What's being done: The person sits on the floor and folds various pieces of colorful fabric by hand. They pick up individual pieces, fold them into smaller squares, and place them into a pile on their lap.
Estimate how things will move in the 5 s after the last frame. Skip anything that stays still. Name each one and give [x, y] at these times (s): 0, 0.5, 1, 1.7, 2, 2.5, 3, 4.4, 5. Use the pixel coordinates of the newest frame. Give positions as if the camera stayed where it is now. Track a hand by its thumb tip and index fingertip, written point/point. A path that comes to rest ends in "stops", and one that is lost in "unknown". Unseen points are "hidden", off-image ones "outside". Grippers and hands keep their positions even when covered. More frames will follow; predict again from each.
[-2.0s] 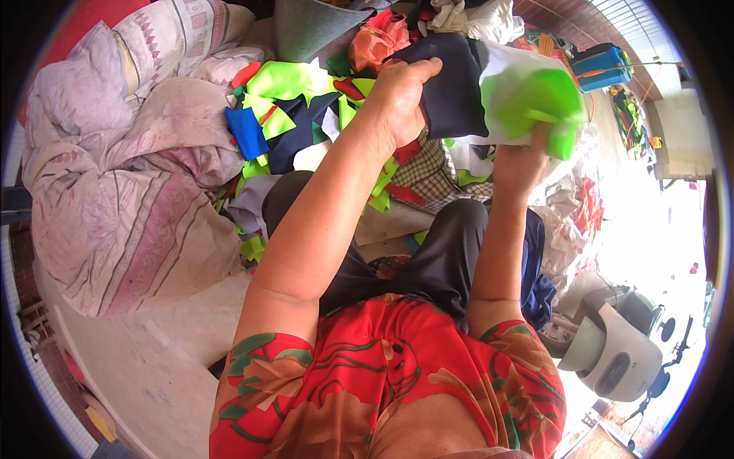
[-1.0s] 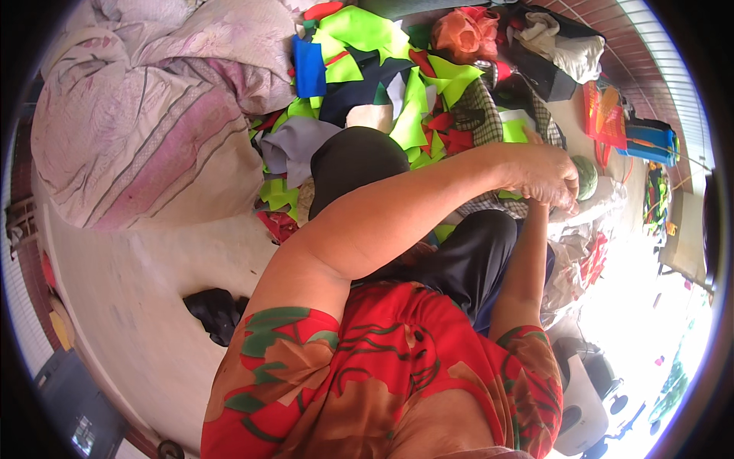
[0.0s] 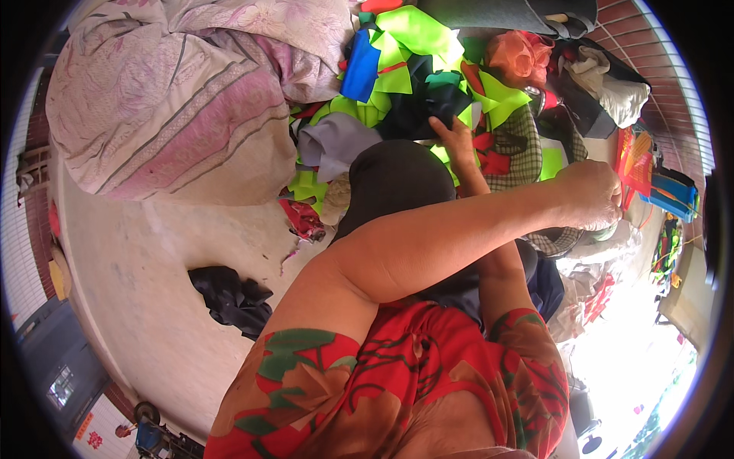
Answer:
small blue fabric piece: [360, 67] [360, 67] [360, 67] [445, 89] [585, 98] [594, 99] [590, 105] [603, 121] [598, 149]
neon green fabric piece with red stripe: [391, 64] [391, 64] [391, 64] [471, 83] [511, 98] [577, 132] [637, 167] [570, 145] [582, 143]
dark navy fabric strip: [419, 106] [419, 80] [393, 82] [452, 138] [571, 153] [598, 208] [598, 200] [599, 195] [587, 199]
left hand: [617, 216]/[605, 218] [613, 186]/[604, 193] [615, 162]/[608, 164] [606, 148]/[604, 145] [586, 107]/[555, 68] [587, 89]/[597, 96] [588, 74]/[586, 80] [632, 133]/[622, 134] [590, 176]/[599, 156]
right hand: [431, 118]/[434, 119] [427, 90]/[442, 92] [364, 79]/[400, 47] [473, 100]/[476, 91] [581, 123]/[590, 117] [568, 177]/[587, 160] [647, 201]/[646, 191] [631, 146]/[638, 139] [581, 182]/[589, 157]

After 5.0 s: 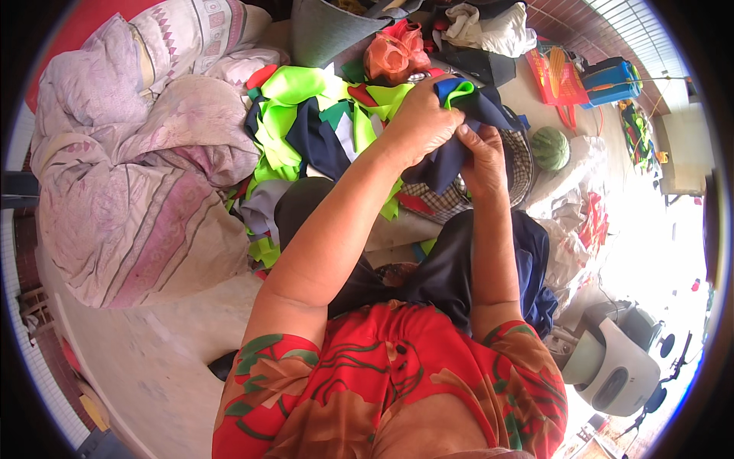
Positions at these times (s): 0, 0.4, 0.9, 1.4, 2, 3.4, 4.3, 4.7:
small blue fabric piece: [448, 88] [511, 89] hidden hidden hidden hidden hidden hidden
neon green fabric piece with red stripe: [460, 93] [501, 105] hidden hidden hidden hidden hidden hidden
dark navy fabric strip: [461, 135] [516, 131] hidden hidden hidden hidden hidden hidden
navy fabric piece: [317, 138] [317, 138] [317, 138] [301, 130] [318, 110] [464, 168] [471, 145] [473, 136]
large neon green fabric piece: [275, 135] [275, 135] [275, 135] [275, 135] [276, 137] [464, 93] [452, 127] [467, 119]
left hand: [463, 115]/[466, 94] [479, 146]/[468, 112] [500, 153]/[493, 140] [488, 128]/[482, 126] [453, 92]/[449, 84] [463, 81]/[455, 61] [457, 56]/[462, 61] [437, 39]/[446, 53]
right hand: [462, 126]/[464, 101] [525, 140]/[530, 126] [381, 137]/[389, 121] [317, 143]/[326, 137] [287, 139]/[281, 115] [498, 89]/[472, 69] [505, 124]/[489, 103] [556, 152]/[532, 121]

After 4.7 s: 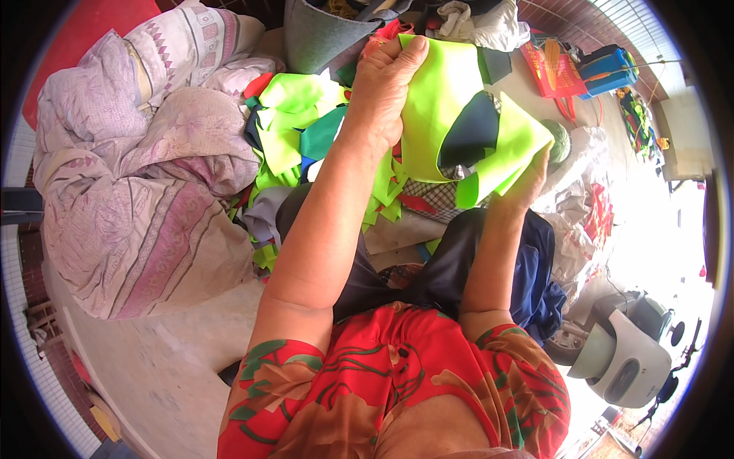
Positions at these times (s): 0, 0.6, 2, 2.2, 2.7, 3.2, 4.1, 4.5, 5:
large neon green fabric piece: [459, 115] [457, 132] hidden hidden hidden hidden hidden hidden hidden
neon green fabric panel: [282, 129] [282, 129] [282, 129] [282, 129] [279, 123] [293, 99] [427, 79] [483, 113] [493, 127]
royal blue fabric panel: hidden hidden hidden hidden [301, 153] [339, 143] [433, 126] [466, 143] [428, 137]
teal green fabric piece: [322, 133] [322, 133] [322, 133] [322, 133] [303, 130] hidden hidden hidden hidden
left hand: [423, 37]/[433, 50] [481, 122]/[476, 114] [473, 91]/[473, 92] [470, 92]/[471, 94] [462, 82]/[462, 85] [458, 75]/[460, 79] [411, 50]/[380, 33] [484, 106]/[473, 82] [474, 110]/[473, 93]
right hand: [553, 143]/[527, 113] [443, 152]/[473, 114] [362, 143]/[359, 127] [317, 151]/[303, 125] [302, 140]/[298, 119] [309, 127]/[307, 116] [456, 65]/[430, 55] [515, 91]/[492, 82] [545, 128]/[523, 108]

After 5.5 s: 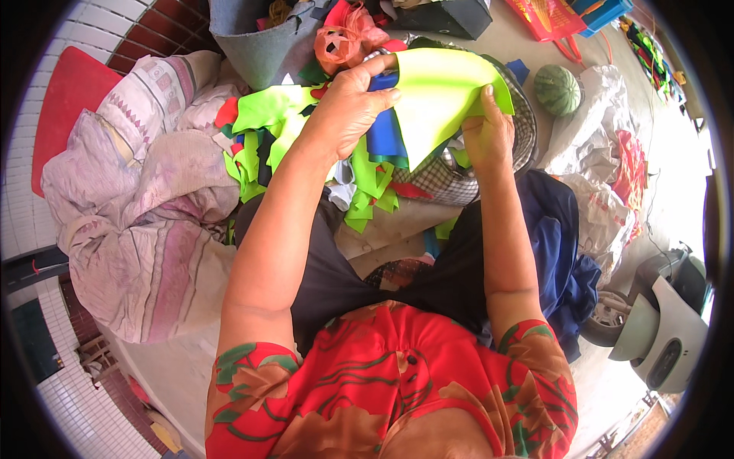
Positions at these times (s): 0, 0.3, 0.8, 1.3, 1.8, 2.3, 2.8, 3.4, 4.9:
neon green fabric panel: [445, 98] [468, 90] [447, 116] [435, 144] [434, 145] [402, 172] [442, 165] [421, 157] hidden
royal blue fabric panel: [385, 120] [400, 107] [397, 113] [422, 102] [416, 110] [402, 121] [439, 108] [413, 116] hidden
teal green fabric piece: [390, 160] [390, 160] [368, 168] [389, 138] [374, 133] [360, 158] [363, 114] [362, 92] hidden
bunch of neon green fabric scraps: [287, 138] [287, 138] [287, 138] [287, 138] [287, 138] [287, 138] [287, 138] [287, 138] [316, 110]
left hand: [406, 93]/[407, 60] [404, 91]/[409, 63] [394, 77]/[394, 68] [407, 111]/[404, 69] [394, 101]/[399, 78] [405, 97]/[397, 101] [365, 76]/[377, 72] [355, 73]/[360, 55] [380, 89]/[373, 82]
right hand: [488, 88]/[477, 75] [505, 89]/[491, 76] [442, 105]/[469, 63] [449, 88]/[433, 88] [452, 86]/[429, 94] [407, 116]/[405, 90] [449, 93]/[422, 81] [423, 95]/[420, 83] [341, 119]/[340, 106]

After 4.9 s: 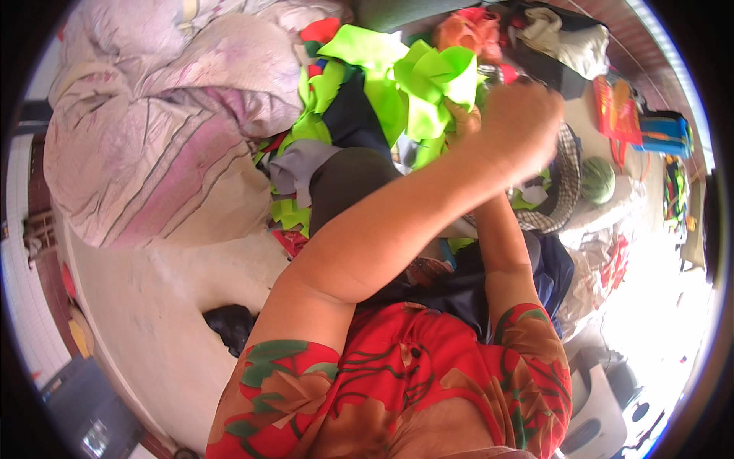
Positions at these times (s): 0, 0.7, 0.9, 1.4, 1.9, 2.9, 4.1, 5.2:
bunch of neon green fabric scraps: [436, 86] [661, 302] [651, 290] [628, 275] [626, 278] [621, 310] hidden hidden
long dark navy fabric piece: [353, 115] [353, 115] [353, 115] [353, 115] [353, 115] [353, 115] [353, 115] [421, 104]
left hand: [546, 130]/[542, 119] [590, 156]/[590, 151] [582, 149]/[583, 140] [573, 154]/[575, 138] [569, 153]/[574, 144] [584, 128]/[579, 142] [589, 173]/[581, 172] [586, 159]/[579, 160]
right hand: [444, 106]/[445, 93] [586, 178]/[590, 155] [602, 202]/[603, 184] [606, 216]/[603, 192] [598, 220]/[611, 199] [557, 217]/[583, 177] [438, 145]/[446, 124] [437, 114]/[434, 100]

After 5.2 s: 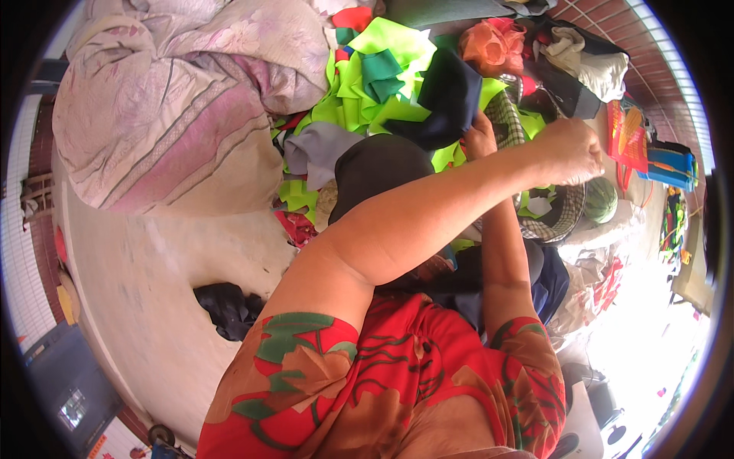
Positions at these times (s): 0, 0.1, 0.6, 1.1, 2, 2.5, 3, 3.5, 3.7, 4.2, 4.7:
long dark navy fabric piece: [445, 101] [480, 103] [624, 199] [605, 215] [585, 213] [587, 233] [612, 265] [601, 260] [599, 265] [643, 257] hidden
long neon green fabric strip: [401, 112] [439, 126] [570, 167] [569, 167] [567, 143] [571, 159] [577, 171] [578, 159] [554, 197] [624, 210] [544, 133]
left hand: [599, 173]/[591, 174] [600, 161]/[593, 162] [606, 129]/[588, 131] [598, 162]/[591, 150] [596, 105]/[592, 107] [566, 93]/[571, 85] [552, 66]/[562, 63] [574, 60]/[587, 64] [581, 71]/[591, 76] [584, 67]/[590, 70] [540, 15]/[547, 12]
right hand: [458, 113]/[455, 100] [483, 123]/[480, 110] [609, 205]/[602, 154] [567, 175]/[585, 150] [582, 202]/[570, 180] [596, 204]/[593, 188] [585, 243]/[618, 220] [578, 255]/[587, 222] [578, 250]/[589, 221] [636, 205]/[666, 208] [514, 157]/[526, 143]

